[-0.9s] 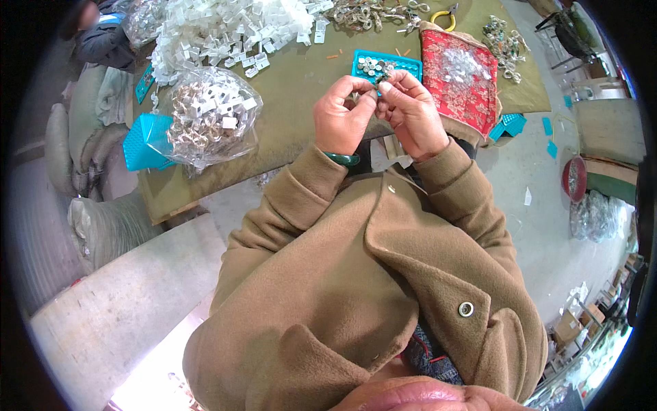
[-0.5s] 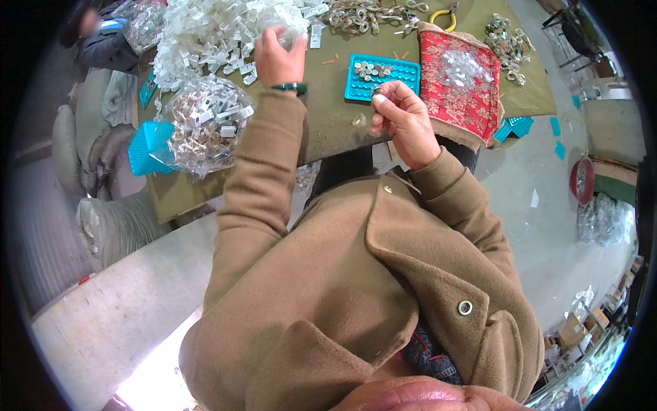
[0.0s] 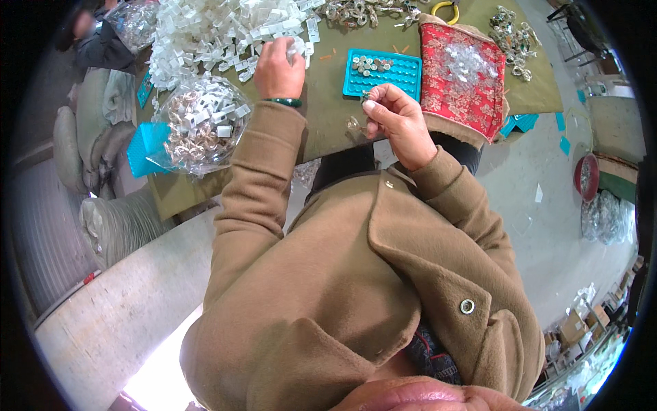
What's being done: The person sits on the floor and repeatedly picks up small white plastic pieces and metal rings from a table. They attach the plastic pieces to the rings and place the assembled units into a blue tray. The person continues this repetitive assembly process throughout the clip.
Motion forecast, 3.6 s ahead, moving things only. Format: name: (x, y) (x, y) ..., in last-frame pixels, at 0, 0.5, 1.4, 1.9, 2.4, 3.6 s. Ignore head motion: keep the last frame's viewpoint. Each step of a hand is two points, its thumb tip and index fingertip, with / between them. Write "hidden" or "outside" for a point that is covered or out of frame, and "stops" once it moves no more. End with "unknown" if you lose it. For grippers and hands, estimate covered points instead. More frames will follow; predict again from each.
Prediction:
metal key ring with clasp: (357, 119) (350, 129) (373, 145) (366, 116) (365, 111) (380, 110)
white plastic clip: hidden (291, 72) (351, 81) (369, 83) (348, 90) (355, 92)
handful of white plastic clips: (296, 47) (310, 76) stops
left hand: (296, 52)/(291, 42) (293, 81)/(284, 73) (346, 107)/(350, 87) (358, 107)/(360, 85) (346, 94)/(351, 93) (354, 104)/(357, 98)
right hand: (368, 104)/(371, 103) (355, 118)/(357, 116) (371, 107)/(368, 107) (370, 107)/(365, 104) (374, 110)/(372, 97) (390, 65)/(388, 59)

